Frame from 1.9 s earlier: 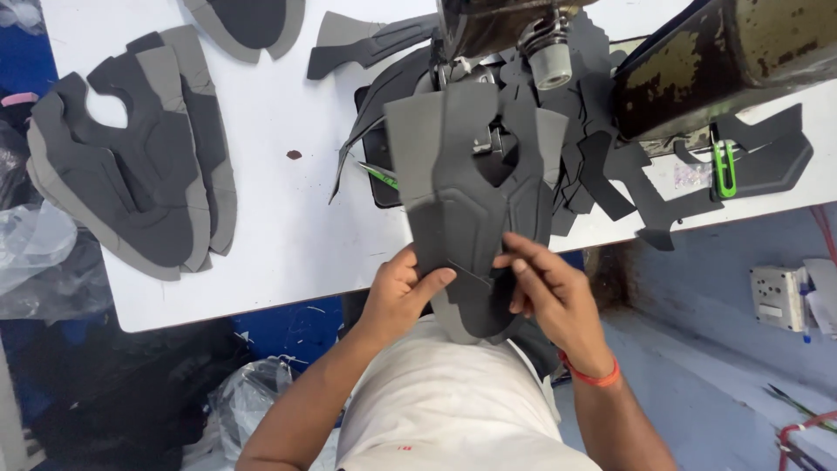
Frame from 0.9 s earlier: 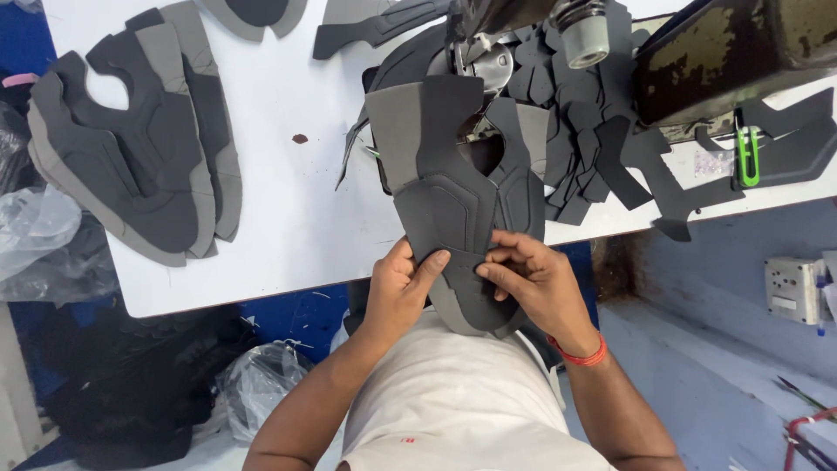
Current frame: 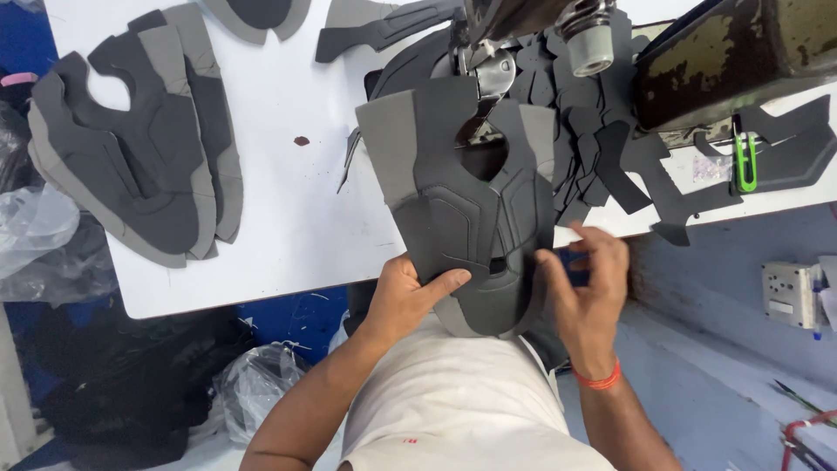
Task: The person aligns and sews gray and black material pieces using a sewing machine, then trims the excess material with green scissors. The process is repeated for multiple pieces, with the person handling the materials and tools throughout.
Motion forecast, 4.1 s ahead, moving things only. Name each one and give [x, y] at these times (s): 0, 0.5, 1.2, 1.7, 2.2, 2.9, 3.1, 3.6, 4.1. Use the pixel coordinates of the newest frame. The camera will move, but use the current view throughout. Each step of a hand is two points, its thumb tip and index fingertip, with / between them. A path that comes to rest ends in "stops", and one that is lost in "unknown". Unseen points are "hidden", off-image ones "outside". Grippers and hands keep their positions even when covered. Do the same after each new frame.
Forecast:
gray and black shoe upper: [473, 209] [493, 208] [492, 209] [491, 208] [492, 207] [470, 216] [469, 215] [529, 211] [537, 209]
left hand: [464, 276]/[462, 272] [459, 266]/[457, 260] [460, 263]/[457, 258] [460, 262]/[456, 254] [460, 261]/[457, 255] [462, 268]/[462, 254] [461, 274]/[462, 257] [506, 286]/[498, 249] [514, 285]/[507, 232]
right hand: [535, 259]/[564, 232] [535, 269]/[553, 229] [536, 269]/[555, 230] [536, 267]/[552, 232] [536, 267]/[552, 229] [530, 246]/[523, 225] [486, 270]/[484, 230] [534, 284]/[544, 253] [543, 284]/[587, 219]

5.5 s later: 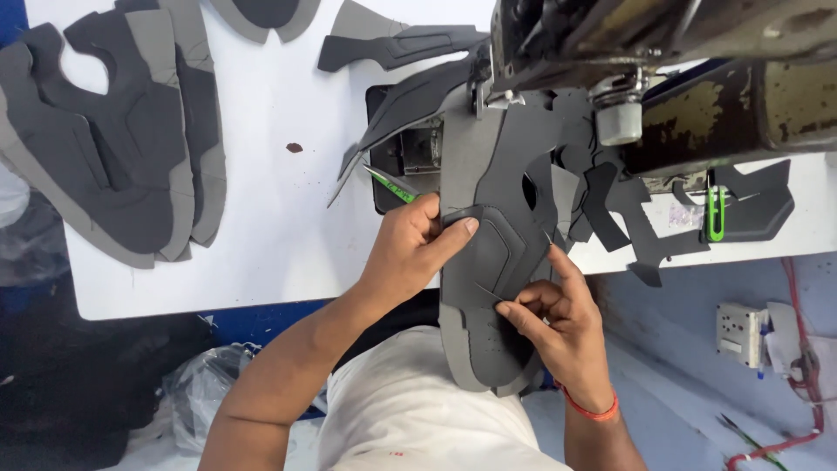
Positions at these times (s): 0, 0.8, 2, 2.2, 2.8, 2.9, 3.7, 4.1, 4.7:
gray and black shoe upper: [501, 242] [491, 219] [498, 163] [496, 163] [487, 147] [486, 143] [485, 124] [468, 127] [446, 130]
left hand: [471, 225]/[468, 226] [465, 185]/[454, 196] [477, 138]/[447, 85] [469, 161]/[433, 93] [456, 156]/[422, 92] [456, 143]/[423, 75] [452, 115]/[425, 49] [445, 95]/[444, 32] [460, 132]/[441, 76]
right hand: [508, 309]/[543, 246] [502, 282]/[539, 211] [517, 204]/[554, 123] [520, 204]/[556, 121] [514, 183]/[545, 100] [514, 179]/[548, 101] [512, 140]/[522, 139] [496, 142]/[506, 118] [478, 139]/[497, 127]

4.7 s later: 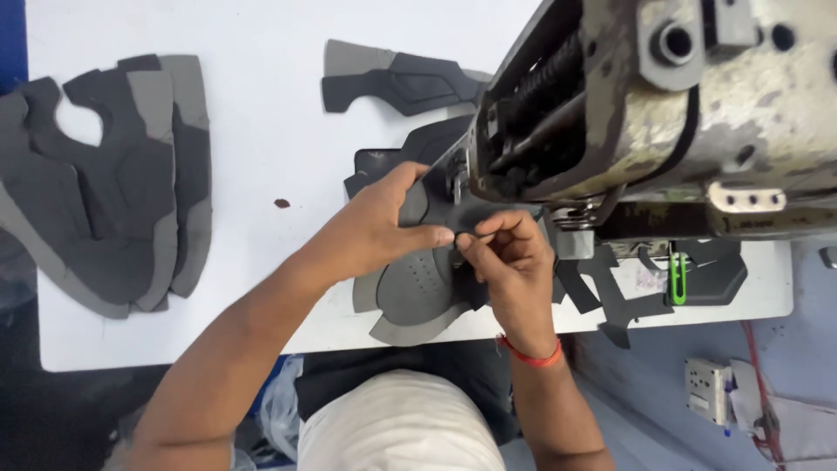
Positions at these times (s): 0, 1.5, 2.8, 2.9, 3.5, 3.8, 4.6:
gray and black shoe upper: [438, 229] [428, 222] [458, 211] [454, 209] [453, 203] [453, 185] [458, 184]
left hand: [451, 238]/[435, 179] [442, 208]/[456, 141] [436, 205]/[429, 167] [434, 205]/[426, 163] [432, 204]/[418, 158] [438, 200]/[412, 157] [423, 191]/[421, 172]
right hand: [467, 237]/[484, 230] [489, 205]/[489, 208] [526, 236]/[536, 217] [499, 252]/[516, 217] [496, 241]/[512, 211] [513, 217]/[526, 207] [532, 198]/[544, 176]

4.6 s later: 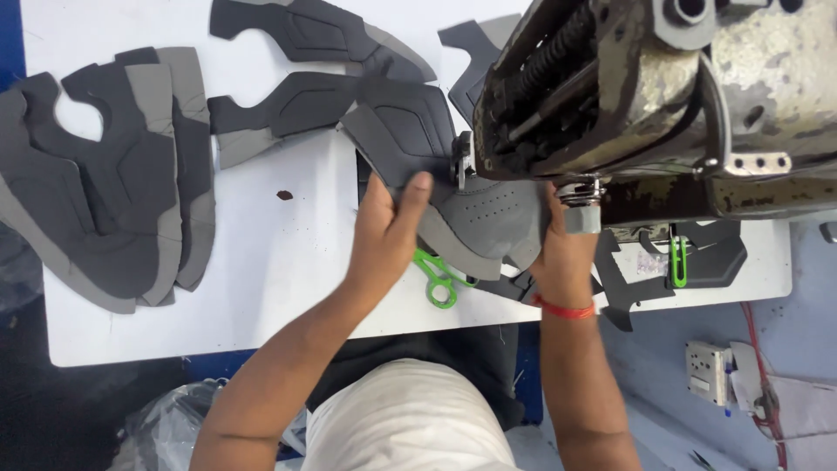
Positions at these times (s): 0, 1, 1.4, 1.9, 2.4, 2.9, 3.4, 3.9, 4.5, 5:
gray and black shoe upper: [458, 177] [471, 169] [471, 169] [471, 169] [471, 169] [471, 169] [471, 169] [446, 187] [404, 179] [398, 171]
gray and black shoe upper: [327, 76] [327, 76] [331, 52] [327, 94] [293, 194] [302, 192] [309, 29] stops
green scissors: [432, 268] [422, 283] [428, 298] [427, 310] [373, 317] [362, 302] [441, 266] stops
left hand: [424, 183]/[422, 165] [330, 176]/[323, 167] [383, 149]/[326, 101] [354, 159]/[329, 150] [319, 269]/[284, 221] [313, 272]/[238, 214] [227, 150]/[195, 105] [441, 242]/[473, 252] [441, 220]/[444, 218] [442, 205]/[445, 204]
right hand: [532, 187]/[543, 166] [463, 317]/[453, 314] [464, 341]/[453, 329] [458, 352]/[450, 338] [398, 358]/[418, 327] [406, 327]/[402, 318] [466, 293]/[478, 277] [552, 254]/[572, 197] [501, 251]/[523, 209] [506, 220]/[513, 197]

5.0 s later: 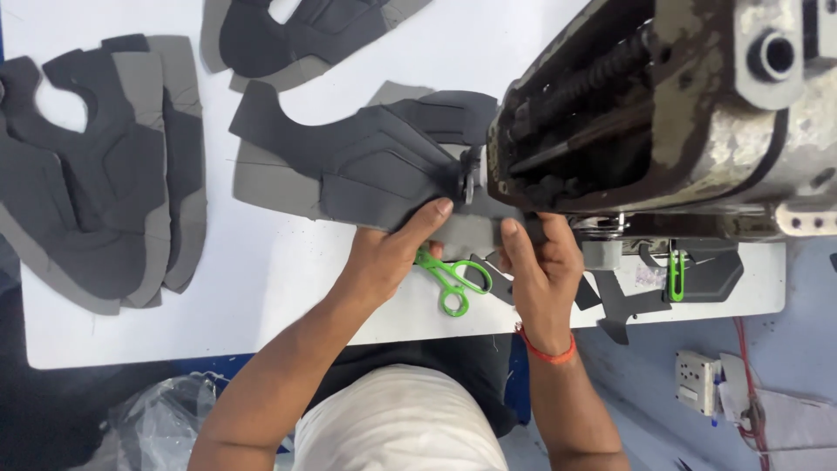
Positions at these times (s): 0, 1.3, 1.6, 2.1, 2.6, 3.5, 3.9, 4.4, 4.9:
gray and black shoe upper: [399, 167] [409, 161] [409, 161] [409, 161] [438, 146] [417, 143] stops
gray and black shoe upper: [72, 177] [72, 177] [72, 177] [72, 177] [72, 177] [73, 185] outside [454, 291] [446, 296]
small black overlay piece: hidden [615, 261] [593, 242] [591, 228] [594, 262] [502, 269] [407, 334] [480, 327] [568, 318]
left hand: [445, 205]/[448, 205] [448, 312]/[443, 308] [450, 314]/[443, 309] [433, 298]/[440, 294] [388, 164]/[425, 204] [86, 214]/outside outside [384, 368]/[380, 334] [404, 321]/[404, 290]
right hand: [510, 223]/[518, 199] [560, 282]/[561, 271] [575, 239]/[606, 227] [571, 237]/[603, 211] [644, 256]/[648, 243] [529, 297]/[528, 281] [436, 347]/[421, 333] [492, 352]/[489, 350] [560, 363]/[578, 347]

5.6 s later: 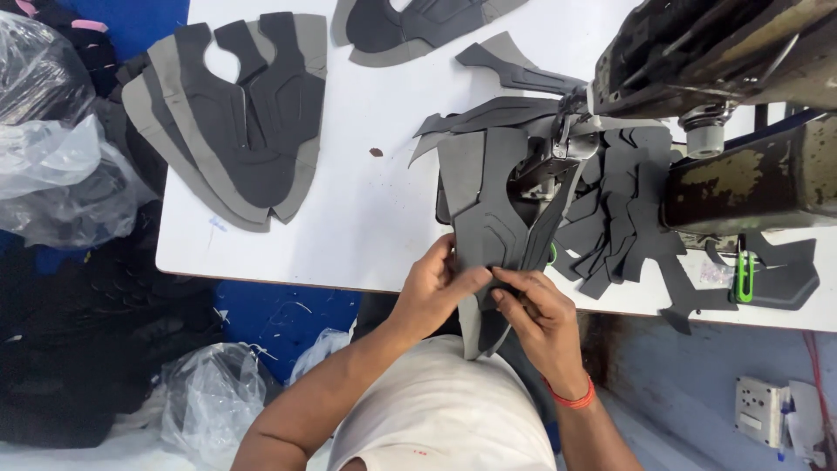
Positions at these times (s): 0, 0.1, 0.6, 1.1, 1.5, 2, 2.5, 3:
gray and black shoe upper: [500, 242] [500, 241] [499, 238] [505, 257] [497, 262] stops
small black overlay piece: [500, 281] [499, 281] [478, 259] [466, 265] [465, 268] stops
left hand: [471, 262]/[476, 241] [489, 276]/[480, 246] [494, 281]/[487, 251] [474, 272]/[477, 248] [484, 283]/[467, 228] [490, 297]/[453, 228] [481, 290]/[472, 259] [488, 313]/[490, 298]
right hand: [497, 296]/[496, 272] [499, 295]/[496, 271] [502, 299]/[499, 279] [529, 303]/[514, 280] [510, 310]/[507, 285] [510, 309]/[503, 290] [509, 312]/[506, 299] [528, 315]/[532, 293]

